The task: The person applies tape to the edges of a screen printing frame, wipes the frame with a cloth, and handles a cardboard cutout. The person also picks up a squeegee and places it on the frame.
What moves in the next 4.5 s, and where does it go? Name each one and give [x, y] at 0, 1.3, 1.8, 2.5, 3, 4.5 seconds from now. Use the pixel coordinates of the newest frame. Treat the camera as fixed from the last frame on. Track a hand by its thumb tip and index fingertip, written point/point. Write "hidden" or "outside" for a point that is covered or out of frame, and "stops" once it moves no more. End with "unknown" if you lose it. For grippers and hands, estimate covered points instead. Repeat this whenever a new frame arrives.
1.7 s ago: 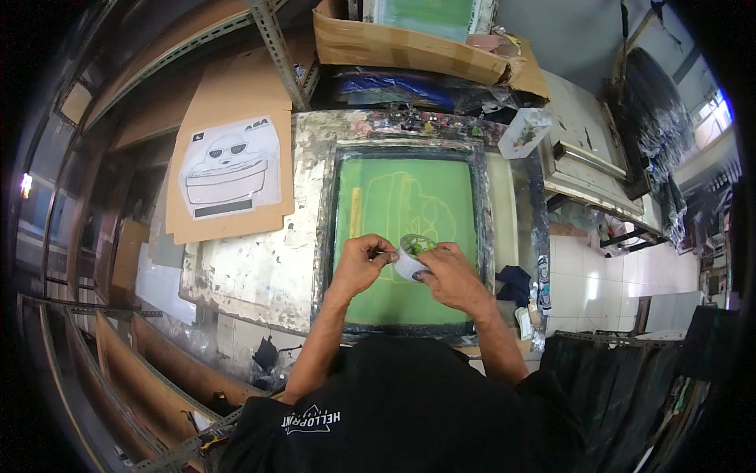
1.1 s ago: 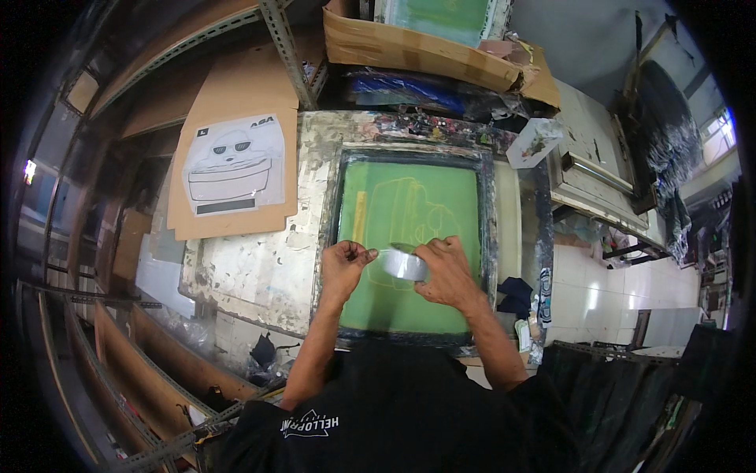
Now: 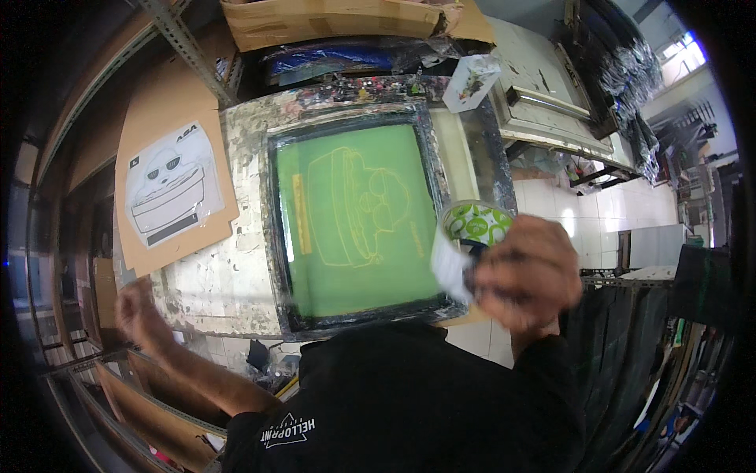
roll of clear tape with green core: [470, 246] [482, 175] hidden hidden [493, 190] [493, 190]
dark navy cloth: [483, 250] [483, 250] [483, 250] [483, 250] hidden [483, 234]
strip of clear tape: hidden hidden hidden [325, 187] [347, 130] [350, 126]
left hand: [136, 287]/[137, 283] [62, 226]/[65, 207] [48, 260]/[55, 240] [163, 225]/[156, 222] [278, 150]/[263, 134] [283, 190]/[260, 179]
right hand: [473, 285]/[473, 273] [467, 180]/[482, 167] [531, 234]/[589, 192] [472, 173]/[483, 154] [415, 131]/[427, 115] [487, 245]/[489, 230]

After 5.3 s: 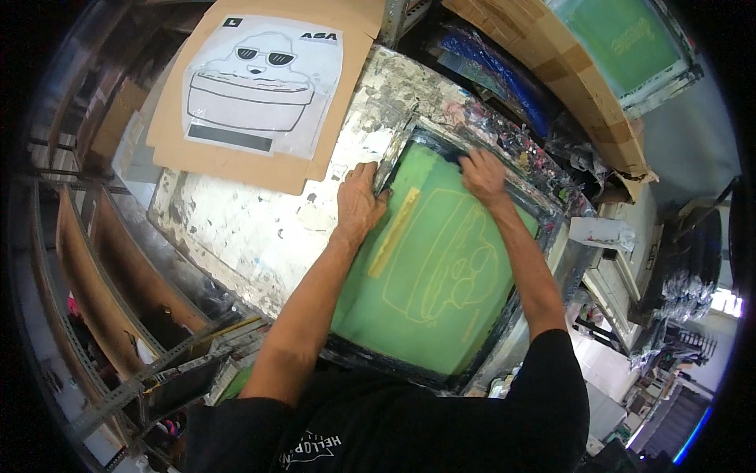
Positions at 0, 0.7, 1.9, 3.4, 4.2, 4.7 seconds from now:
roll of clear tape with green core: [548, 320] [548, 320] [548, 320] [548, 320] [548, 313] [456, 387]
dark navy cloth: [464, 160] [525, 202] [537, 204] [502, 258] [525, 365] [525, 365]
left hand: [388, 194]/[377, 167] [383, 192]/[375, 166] [380, 191]/[372, 165] [385, 184]/[368, 150] [323, 338]/[331, 328] [423, 363]/[423, 337]
right hand: [467, 169]/[467, 164] [525, 203]/[526, 198] [542, 214]/[545, 204] [496, 270]/[495, 267] [535, 323]/[544, 312] [463, 387]/[469, 375]

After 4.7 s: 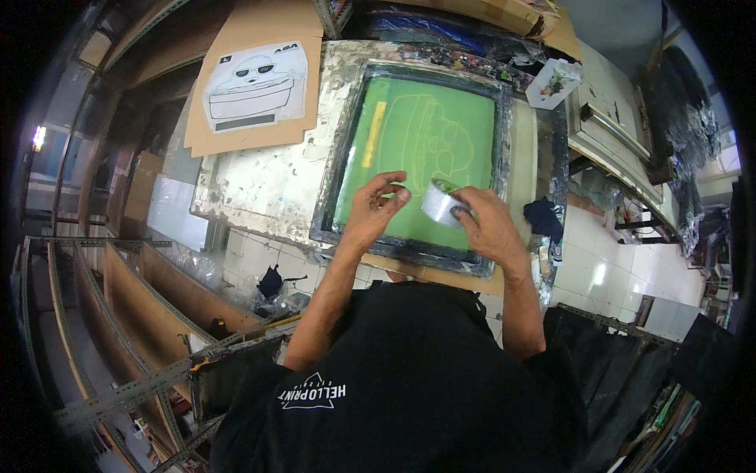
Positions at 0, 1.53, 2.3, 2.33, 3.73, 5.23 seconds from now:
roll of clear tape with green core: [444, 202] [516, 246] [565, 353] [564, 355] [542, 174] [542, 174]
strip of clear tape: hidden hidden hidden hidden [369, 253] [403, 257]
left hand: [410, 196]/[404, 181] [304, 207]/[302, 211] [77, 299]/[76, 286] [78, 300]/[77, 287] [224, 206]/[223, 203] [333, 228]/[325, 230]
right hand: [459, 212]/[458, 197] [509, 241]/[513, 232] [587, 429]/[574, 424] [586, 428]/[573, 422] [496, 251]/[503, 251] [477, 257]/[485, 263]

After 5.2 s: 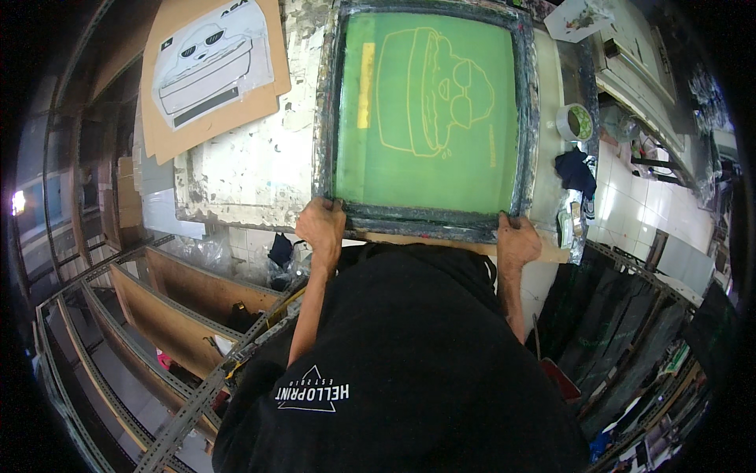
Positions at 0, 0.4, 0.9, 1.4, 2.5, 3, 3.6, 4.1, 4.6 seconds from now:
dark navy cloth: [575, 171] [575, 171] [575, 171] [510, 152] [340, 188] [341, 192] [431, 190] [422, 196] [469, 198]
left hand: [336, 203]/[328, 207] [332, 199]/[305, 191] [331, 203]/[308, 203] [355, 216]/[306, 192] [374, 219]/[316, 190] stops
right hand: [504, 217]/[512, 222] [504, 216]/[528, 208] [531, 194]/[555, 188] [519, 160]/[521, 149] [346, 188]/[346, 183] [355, 197]/[344, 192] [472, 213]/[457, 211] [428, 202]/[416, 191] [474, 203]/[469, 192]

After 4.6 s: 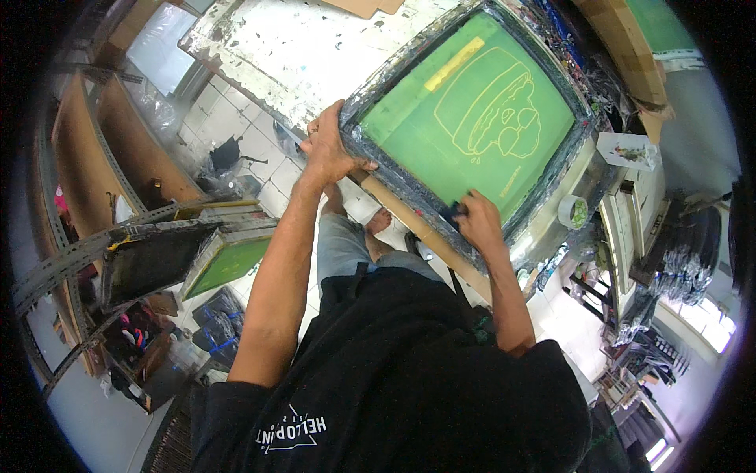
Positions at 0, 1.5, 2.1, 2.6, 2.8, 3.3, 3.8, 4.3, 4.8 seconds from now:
dark navy cloth: [456, 212] [481, 231] [388, 156] [421, 187] [462, 225] [466, 220] [479, 238] [476, 237] [370, 139]
right hand: [461, 218]/[462, 206] [483, 235]/[478, 222] [400, 164]/[391, 154] [438, 200]/[429, 193] [474, 242]/[472, 234] [479, 240]/[482, 227] [488, 247]/[482, 227] [491, 244]/[487, 236] [389, 152]/[385, 144]

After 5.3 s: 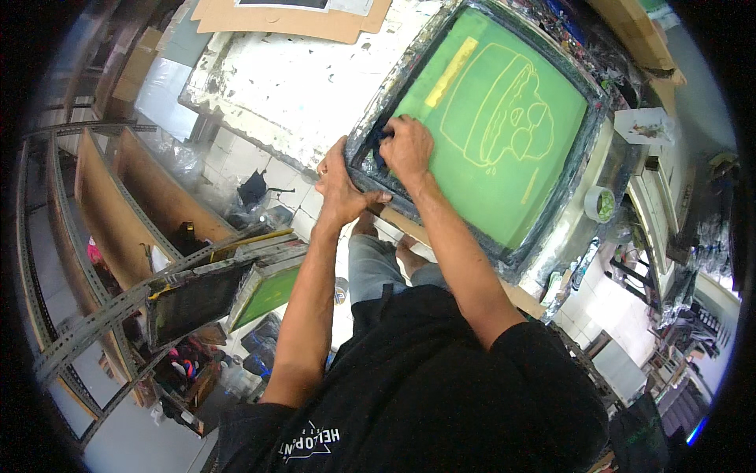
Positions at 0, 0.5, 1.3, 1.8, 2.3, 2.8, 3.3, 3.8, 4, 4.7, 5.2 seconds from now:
roll of clear tape with green core: [600, 205] [600, 205] [600, 205] [599, 202] [553, 216] [464, 211] [504, 264] [535, 293] [538, 291] outside [646, 251]
dark navy cloth: [384, 136] [370, 162] [543, 237] [591, 255] stops
strip of clear tape: hidden hidden hidden hidden hidden hidden [413, 200] [431, 240] [430, 237] outside [209, 396]
left hand: [386, 200]/[344, 140] [384, 197]/[342, 137] [422, 232]/[431, 211] [424, 232]/[434, 216] [498, 201]/[504, 172] [408, 165]/[406, 165] [354, 152]/[344, 154] [336, 168]/[328, 169] [319, 166]/[314, 168] [41, 240]/[43, 228] [46, 292]/[47, 281]
right hand: [388, 143]/[385, 135] [389, 165]/[385, 160] [541, 241]/[539, 233] [584, 219]/[595, 211] [534, 235]/[544, 217] [448, 236]/[470, 207] [491, 273]/[513, 250] [520, 285]/[532, 272] [524, 281]/[532, 273] outside [631, 238]/[644, 246]

